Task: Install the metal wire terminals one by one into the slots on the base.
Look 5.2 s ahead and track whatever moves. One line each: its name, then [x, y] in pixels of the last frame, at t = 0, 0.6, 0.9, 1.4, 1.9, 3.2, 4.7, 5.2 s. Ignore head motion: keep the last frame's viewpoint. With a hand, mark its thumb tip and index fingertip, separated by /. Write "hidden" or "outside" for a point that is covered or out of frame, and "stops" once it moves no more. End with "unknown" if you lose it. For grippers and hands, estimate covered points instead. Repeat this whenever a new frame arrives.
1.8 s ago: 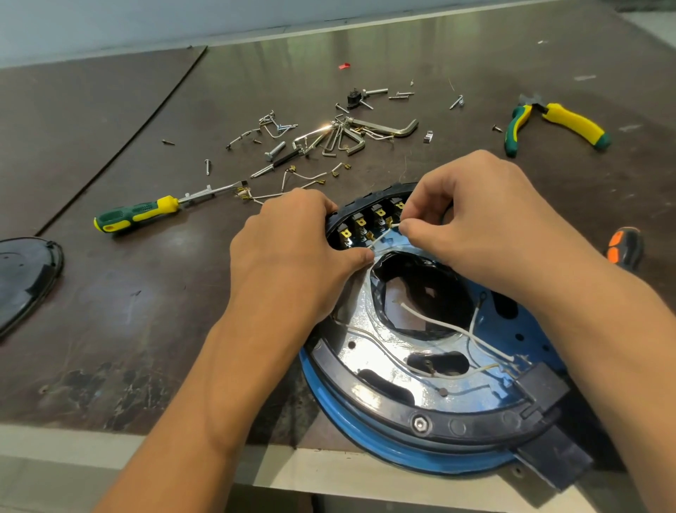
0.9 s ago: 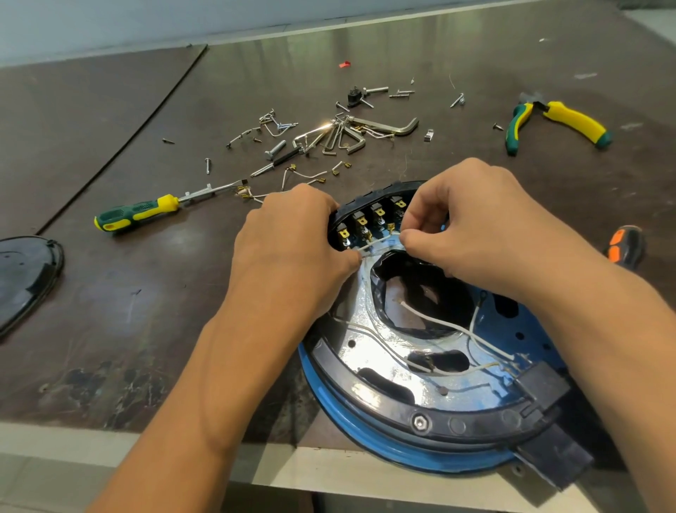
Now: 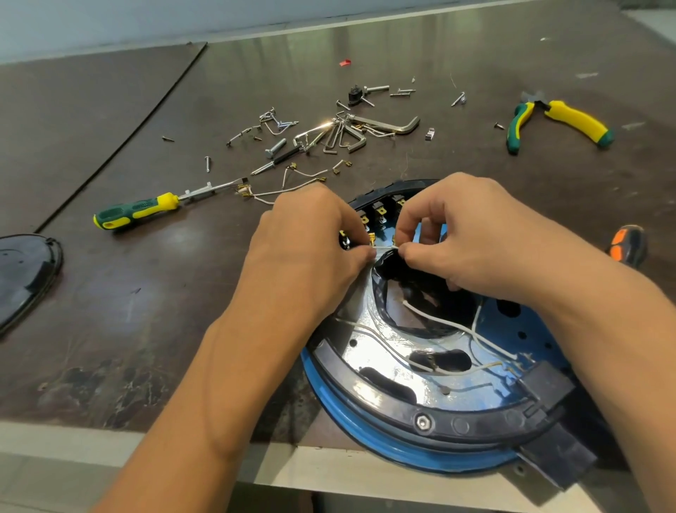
long white wire with terminals: [387, 248] [386, 249] [389, 246] [389, 243] [387, 243] [388, 241] [392, 234] [387, 236]
left hand: [379, 241]/[373, 239] [378, 243]/[369, 246] [379, 243]/[369, 249] [381, 244]/[371, 249] [380, 240]/[371, 243] [378, 245]/[354, 230] [388, 242]/[358, 201] [357, 252]/[362, 201]
right hand: [399, 245]/[401, 254] [397, 243]/[401, 254] [400, 240]/[400, 249] [397, 236]/[400, 244] [394, 233]/[399, 241] [395, 235]/[409, 242] [396, 235]/[391, 236] [403, 236]/[384, 234]

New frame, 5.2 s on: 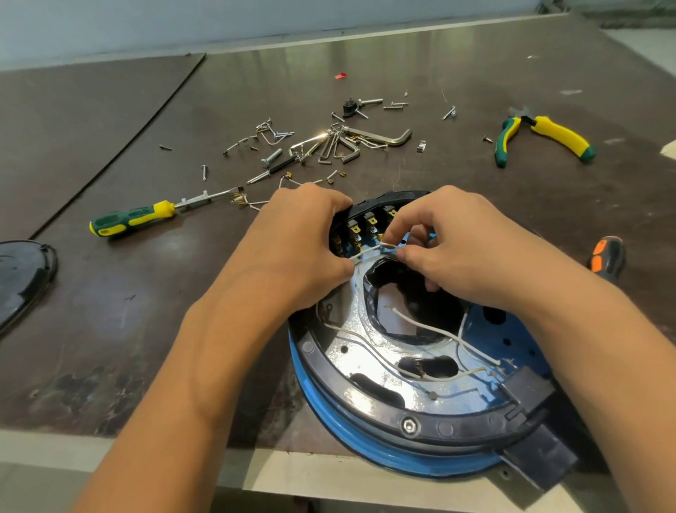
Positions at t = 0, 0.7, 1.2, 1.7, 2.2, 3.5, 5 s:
long white wire with terminals: [378, 245] [381, 245] [384, 248] [384, 250] [384, 248] [391, 245] [394, 240]
left hand: [349, 260]/[354, 211] [369, 251]/[374, 227] [379, 246]/[382, 247] [373, 251]/[382, 249] [373, 250]/[382, 250] [395, 247]/[366, 195] [406, 243]/[354, 221]
right hand: [393, 245]/[375, 244] [396, 248]/[380, 248] [399, 243]/[379, 248] [403, 245]/[378, 251] [390, 249]/[377, 250] [398, 244]/[403, 233] [402, 231]/[399, 226]

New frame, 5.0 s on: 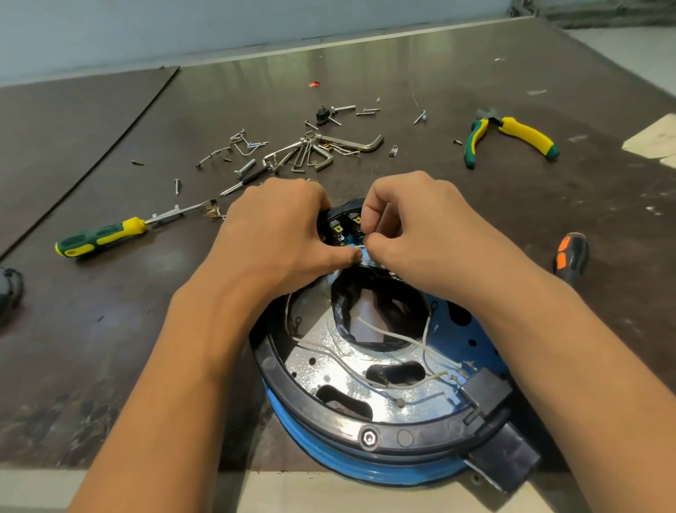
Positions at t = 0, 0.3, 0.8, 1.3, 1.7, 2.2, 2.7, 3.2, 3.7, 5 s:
left hand: [372, 250]/[322, 230] [370, 253]/[324, 225] [368, 249]/[327, 219] [363, 256]/[365, 237] [358, 258]/[365, 253] [355, 258]/[357, 257] [354, 259]/[358, 261] [355, 258]/[355, 260] [367, 256]/[358, 256] [359, 248]/[356, 251]
right hand: [368, 238]/[363, 234] [371, 244]/[364, 239] [373, 246]/[364, 234] [382, 244]/[357, 222] [388, 252]/[361, 216] [389, 249]/[369, 224] [396, 241]/[368, 224] [400, 241]/[369, 237] [390, 240]/[366, 233] [368, 246]/[366, 224]

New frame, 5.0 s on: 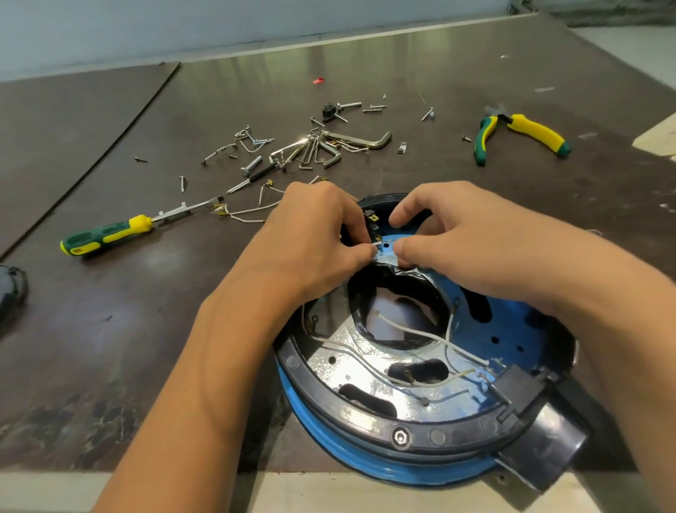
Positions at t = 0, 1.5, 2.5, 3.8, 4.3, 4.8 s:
round blue and black appliance base: [420, 336] [417, 337] [416, 337] [434, 313] stops
long white wire with terminals: [380, 244] [379, 249] [378, 245] [397, 226] stops
short white wire with brass terminals: [221, 209] [221, 209] [221, 209] [221, 209] [276, 215] [287, 232]
left hand: [375, 245]/[373, 249] [377, 252]/[363, 184] [374, 249]/[367, 195] [242, 246]/[266, 214] [256, 238]/[279, 228] [274, 241]/[265, 220]
right hand: [386, 243]/[382, 221] [390, 248]/[373, 256] [379, 254]/[376, 261] [433, 167]/[409, 149] [422, 213]/[408, 199] [434, 217]/[421, 189]

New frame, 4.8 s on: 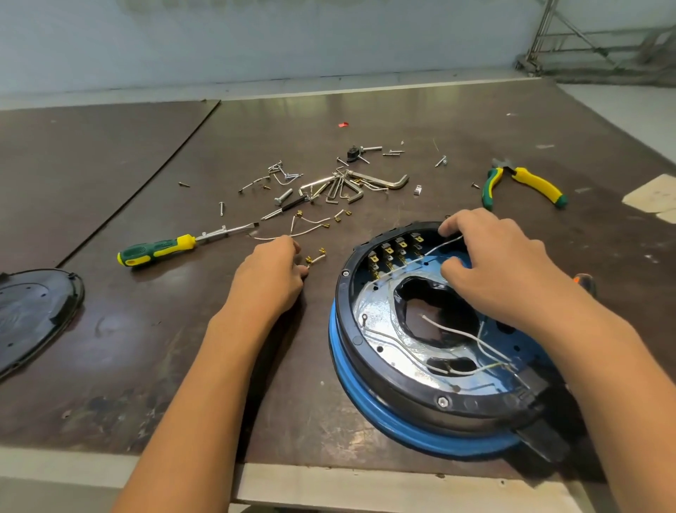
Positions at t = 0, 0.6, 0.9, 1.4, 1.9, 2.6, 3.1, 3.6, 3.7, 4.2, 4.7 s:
round blue and black appliance base: [448, 336] [448, 356] stops
short white wire with brass terminals: [315, 258] [420, 251] [411, 251] [409, 272] [397, 279] [389, 283] [389, 283] [388, 285] [388, 285] [389, 280] [399, 279]
left hand: [304, 265]/[296, 246] [405, 258]/[401, 193] [397, 263]/[397, 201] [433, 289]/[384, 271] [392, 283]/[383, 294] [382, 288]/[372, 302] [381, 288]/[373, 301] [379, 285]/[374, 299] [379, 283]/[377, 297] [380, 280]/[376, 273] [393, 282]/[382, 240]
right hand: [448, 255]/[438, 230] [436, 224]/[421, 211] [414, 247]/[404, 225] [413, 264]/[419, 249] [409, 279]/[409, 273] [392, 282]/[385, 287] [405, 279]/[385, 284] [405, 279]/[386, 288] [405, 278]/[382, 284] [402, 276]/[382, 278] [412, 272]/[399, 270]

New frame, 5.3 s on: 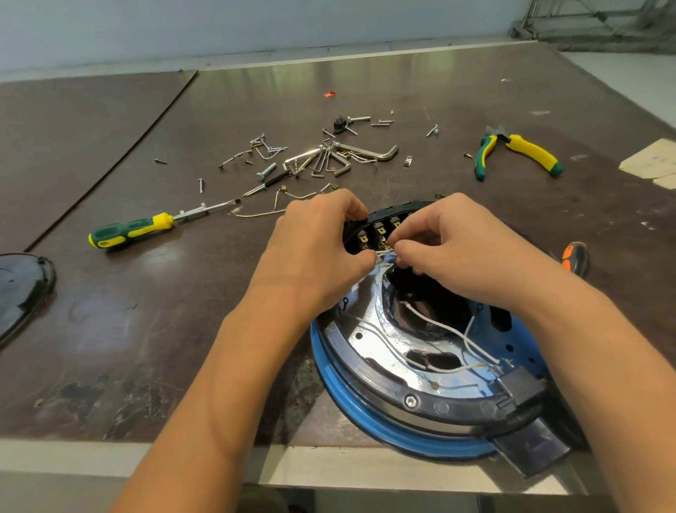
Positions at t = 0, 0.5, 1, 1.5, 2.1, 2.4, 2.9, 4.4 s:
left hand: [378, 250]/[366, 212] [379, 252]/[366, 208] [377, 248]/[366, 209] [379, 249]/[365, 207] [391, 247]/[369, 217] [387, 246]/[368, 211] [402, 248]/[371, 205] [399, 236]/[370, 201]
right hand: [396, 241]/[382, 248] [398, 240]/[384, 249] [397, 242]/[382, 248] [395, 246]/[385, 258] [396, 247]/[386, 258] [396, 250]/[385, 255] [384, 252]/[384, 252] [396, 236]/[391, 243]

